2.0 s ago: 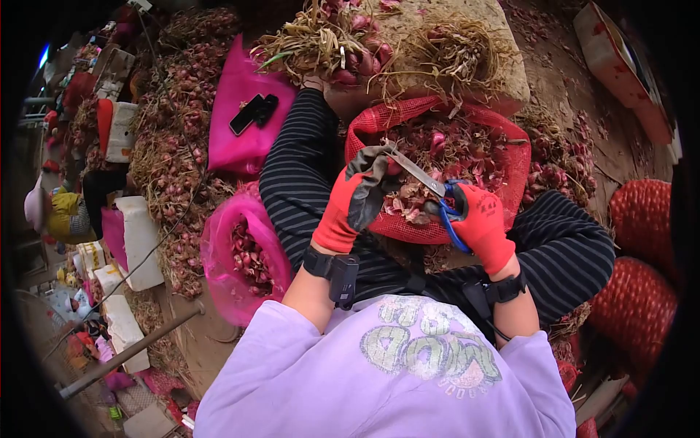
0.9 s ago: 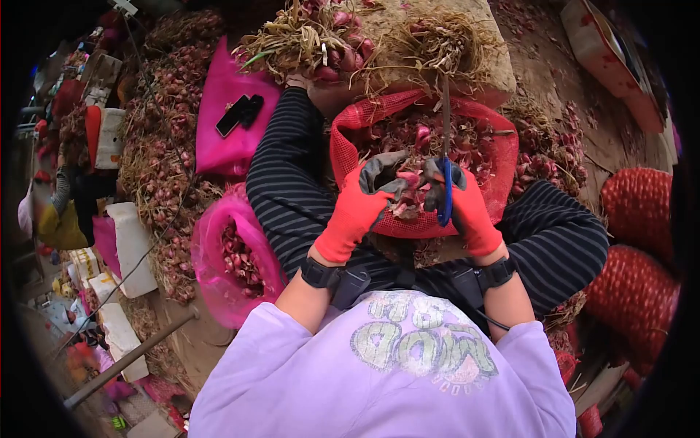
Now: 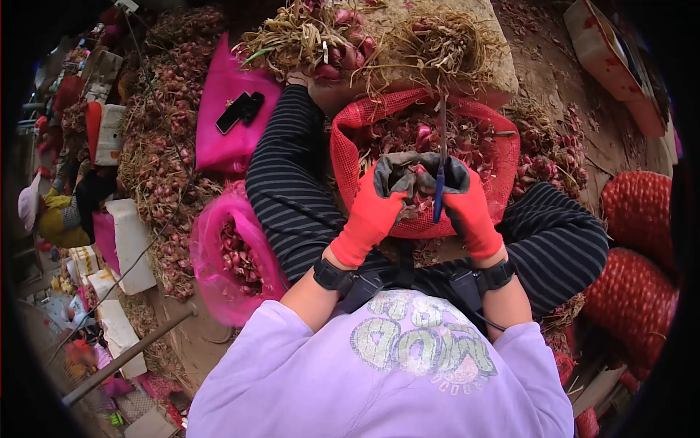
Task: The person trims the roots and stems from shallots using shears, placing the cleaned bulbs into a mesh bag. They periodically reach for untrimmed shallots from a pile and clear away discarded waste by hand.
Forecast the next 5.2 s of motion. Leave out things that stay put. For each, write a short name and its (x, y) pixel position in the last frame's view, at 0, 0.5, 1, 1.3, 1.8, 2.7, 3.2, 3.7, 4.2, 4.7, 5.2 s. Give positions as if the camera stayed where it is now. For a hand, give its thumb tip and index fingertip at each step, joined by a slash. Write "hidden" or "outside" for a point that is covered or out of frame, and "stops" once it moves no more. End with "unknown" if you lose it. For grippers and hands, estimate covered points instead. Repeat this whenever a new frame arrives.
blue-handled scissors: (442, 164) (470, 149) (451, 172) (467, 158) (461, 155) (451, 164) (485, 147) (480, 147) (473, 146) (471, 153) (469, 161)
red shallot: (418, 172) (431, 165) (425, 176) (428, 177) (428, 170) (424, 172) (445, 164) (442, 163) (435, 179) (432, 172) (429, 177)
left hand: (405, 188)/(410, 160) (416, 195)/(408, 166) (414, 185)/(413, 169) (406, 171)/(403, 157) (405, 181)/(411, 155) (413, 183)/(410, 161) (424, 180)/(419, 150) (416, 200)/(422, 181) (416, 197)/(416, 169) stops
right hand: (431, 180)/(424, 165) (454, 186)/(447, 165) (428, 192)/(431, 175) (444, 182)/(437, 172) (436, 179)/(434, 164) (430, 184)/(431, 165) (469, 167)/(453, 158) (468, 167)/(452, 153) (451, 178)/(444, 164) (440, 176)/(439, 164) (438, 177)/(444, 168)

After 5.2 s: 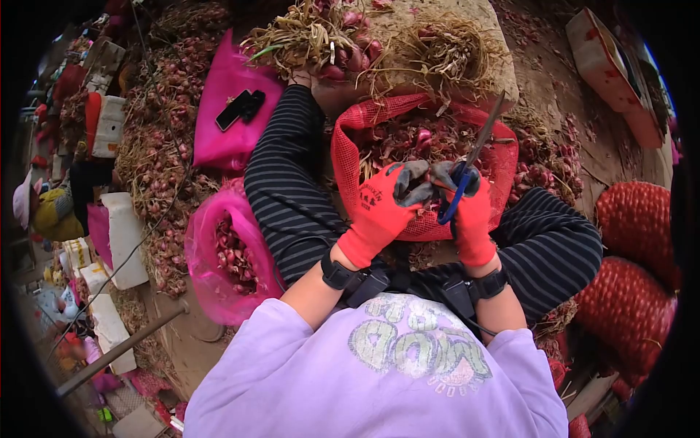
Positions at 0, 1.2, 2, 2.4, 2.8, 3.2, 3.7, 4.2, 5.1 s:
blue-handled scissors: (469, 165) (436, 187) (441, 171) (470, 157) (455, 162) (432, 171) (422, 181) (417, 188) (415, 192)
red shallot: (430, 180) (404, 177) (413, 176) (425, 171) (419, 175) (418, 183) (342, 157) (347, 163) (353, 170)
left hand: (422, 200)/(422, 170) (412, 190)/(413, 165) (404, 190)/(406, 172) (401, 194)/(402, 183) (411, 196)/(416, 168) (416, 206)/(413, 165) (327, 155)/(358, 139) (333, 151)/(348, 162) (342, 157)/(358, 166)
right hand: (439, 181)/(445, 171) (427, 191)/(424, 165) (421, 187)/(422, 171) (449, 177)/(441, 167) (444, 187)/(430, 178) (420, 192)/(422, 180) (416, 211)/(433, 184) (423, 219)/(434, 187) (418, 218)/(431, 192)

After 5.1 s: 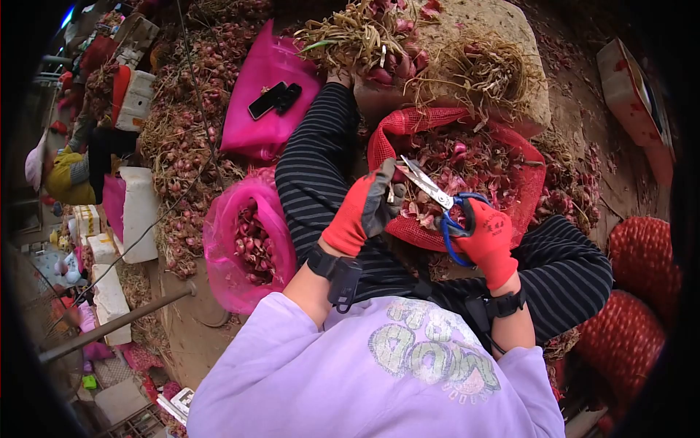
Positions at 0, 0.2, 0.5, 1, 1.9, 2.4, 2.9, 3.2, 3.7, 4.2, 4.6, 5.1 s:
blue-handled scissors: (448, 203) (446, 204) (459, 195) (452, 201) (510, 170) (509, 174) (493, 173) (523, 183) (499, 178) (481, 187) (498, 176) (470, 198)
red shallot: (394, 174) (400, 174) (408, 178) (399, 180) hidden hidden hidden hidden hidden hidden hidden hidden
red shallot: (459, 148) (459, 148) (459, 148) (459, 148) (459, 148) (461, 149) (457, 178) (444, 162) (465, 184) (458, 191) (451, 189) (429, 153)
left hand: (385, 160)/(398, 171) (388, 166)/(405, 176) (392, 166)/(408, 177) (388, 171)/(399, 175) (240, 232)/(232, 222) (457, 153)/(455, 138) (449, 185)/(453, 177) (427, 173)/(435, 164) (452, 196)/(460, 181) (458, 216)/(457, 209) (437, 205)/(450, 188) (415, 182)/(421, 146)
right hand: (448, 228)/(463, 205) (441, 224)/(452, 214) (457, 217)/(469, 197) (454, 227)/(467, 198) (499, 190)/(517, 177) (500, 192)/(518, 177) (469, 190)/(473, 174) (500, 188)/(497, 179) (476, 189)/(479, 177) (468, 197)/(473, 179) (481, 186)/(484, 176) (465, 216)/(479, 199)

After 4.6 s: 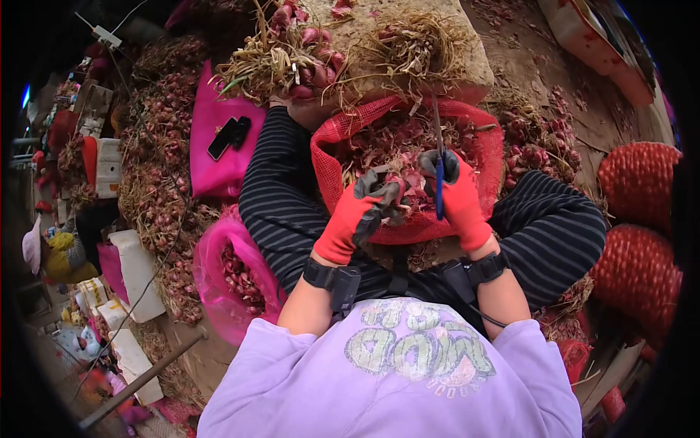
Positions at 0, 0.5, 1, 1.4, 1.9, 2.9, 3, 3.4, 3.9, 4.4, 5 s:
blue-handled scissors: (440, 154) (415, 185) (424, 178) (415, 187) (422, 181) (424, 182) (422, 185) (426, 180) (428, 169) (418, 177) (416, 181)
red shallot: (393, 182) (361, 153) (377, 158) (365, 160) (353, 166) (360, 166) (357, 165) (363, 169) (372, 174) (369, 174) (365, 172)
left hand: (384, 201)/(393, 181) (356, 186)/(353, 149) (375, 178)/(367, 141) (372, 176)/(360, 144) (338, 163)/(348, 164) (342, 155)/(363, 163) (338, 155)/(360, 162) (342, 160)/(365, 166) (349, 164)/(384, 169) (345, 167)/(370, 165) (351, 168)/(364, 155)
right hand: (422, 170)/(426, 158) (414, 205)/(426, 183) (419, 200)/(425, 189) (414, 207)/(427, 191) (419, 202)/(431, 183) (421, 204)/(433, 181) (424, 204)/(436, 180) (424, 203)/(436, 189) (416, 188)/(421, 177) (415, 200)/(427, 181) (417, 205)/(425, 187)

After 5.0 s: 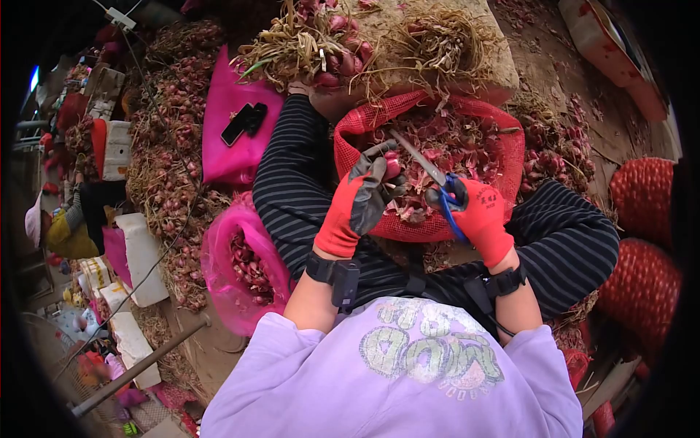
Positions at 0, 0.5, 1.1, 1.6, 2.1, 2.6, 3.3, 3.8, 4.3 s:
blue-handled scissors: (441, 180) (438, 167) (432, 182) (434, 169) (442, 152) (412, 188) (439, 168) (431, 163) (432, 161)
red shallot: (390, 166) (411, 178) (405, 187) (401, 184) (396, 178) (354, 168) (372, 168) (393, 182) (375, 176)
left hand: (377, 161)/(390, 149) (410, 191)/(414, 167) (400, 199)/(395, 171) (396, 199)/(393, 167) (385, 192)/(381, 160) (357, 184)/(336, 140) (377, 184)/(367, 148) (391, 192)/(399, 175) (348, 163)/(361, 158)
right hand: (440, 204)/(449, 186) (427, 192)/(425, 179) (416, 187)/(421, 176) (416, 181)/(412, 169) (431, 171)/(421, 167) (405, 214)/(420, 184) (425, 190)/(423, 175) (412, 197)/(410, 178) (419, 181)/(420, 171)

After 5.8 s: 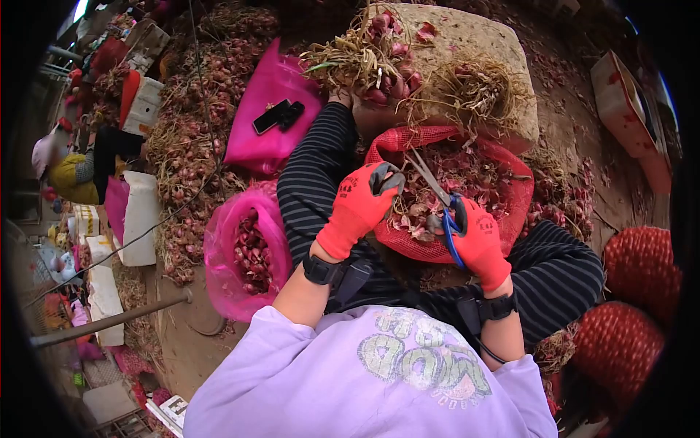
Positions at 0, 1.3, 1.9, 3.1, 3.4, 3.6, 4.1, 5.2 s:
blue-handled scissors: (446, 201) (522, 121) (566, 114) (520, 109) (510, 103) (514, 106) (523, 104) (536, 141)
bundle of dry shallot stems: (479, 90) (479, 90) (490, 84) (502, 107) (499, 108) (500, 100) (505, 95) (489, 89)
brown-skinned shallot: hidden hidden hidden hidden (483, 77) (483, 81) (457, 75) (434, 145)
left hand: (394, 188)/(390, 170) (229, 216)/(242, 204) (466, 58)/(464, 47) (493, 102)/(486, 82) (484, 88)/(483, 77) (478, 76)/(477, 76) (459, 68)/(457, 60) (421, 142)/(436, 142)
right hand: (439, 223)/(453, 206) (522, 139)/(532, 115) (564, 127)/(575, 117) (518, 119)/(512, 120) (510, 112)/(502, 113) (513, 114)/(506, 121) (520, 110)/(512, 118) (531, 158)/(526, 154)

